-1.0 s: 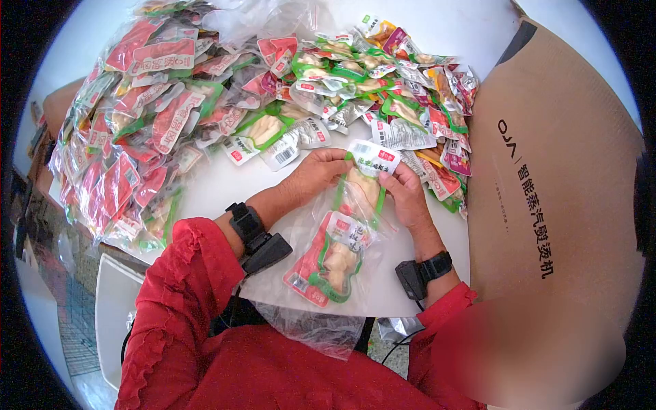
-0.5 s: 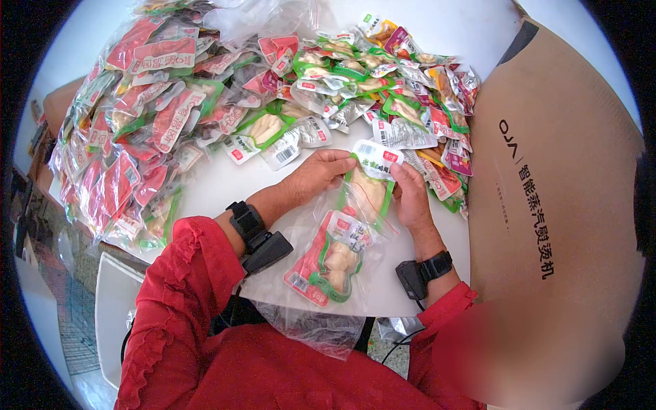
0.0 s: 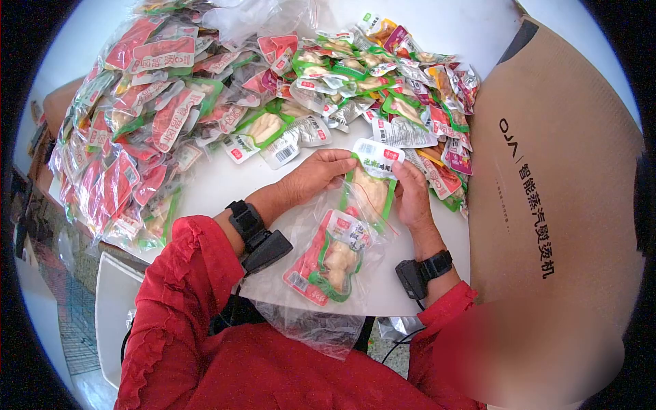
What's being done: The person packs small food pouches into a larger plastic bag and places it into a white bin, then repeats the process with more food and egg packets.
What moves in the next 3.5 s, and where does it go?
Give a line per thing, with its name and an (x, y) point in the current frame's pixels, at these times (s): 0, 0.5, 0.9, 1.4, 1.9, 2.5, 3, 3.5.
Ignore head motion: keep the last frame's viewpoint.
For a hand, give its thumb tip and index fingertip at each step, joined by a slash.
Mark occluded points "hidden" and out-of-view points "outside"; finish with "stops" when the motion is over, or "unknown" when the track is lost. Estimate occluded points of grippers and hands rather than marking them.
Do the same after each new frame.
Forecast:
green and white food pouch: (372, 182) (375, 183) (376, 185) (376, 185) (376, 185) (377, 186) (377, 184) (380, 161)
left hand: (355, 160)/(361, 164) (356, 165)/(359, 171) (360, 167)/(358, 173) (357, 167)/(361, 171) (357, 165)/(360, 170) (354, 167)/(361, 172) (360, 168)/(363, 172) (364, 179)/(369, 170)
right hand: (398, 162)/(385, 158) (398, 162)/(387, 162) (399, 163)/(388, 163) (400, 161)/(387, 163) (399, 163)/(388, 166) (399, 163)/(386, 164) (401, 160)/(386, 160) (412, 154)/(400, 150)

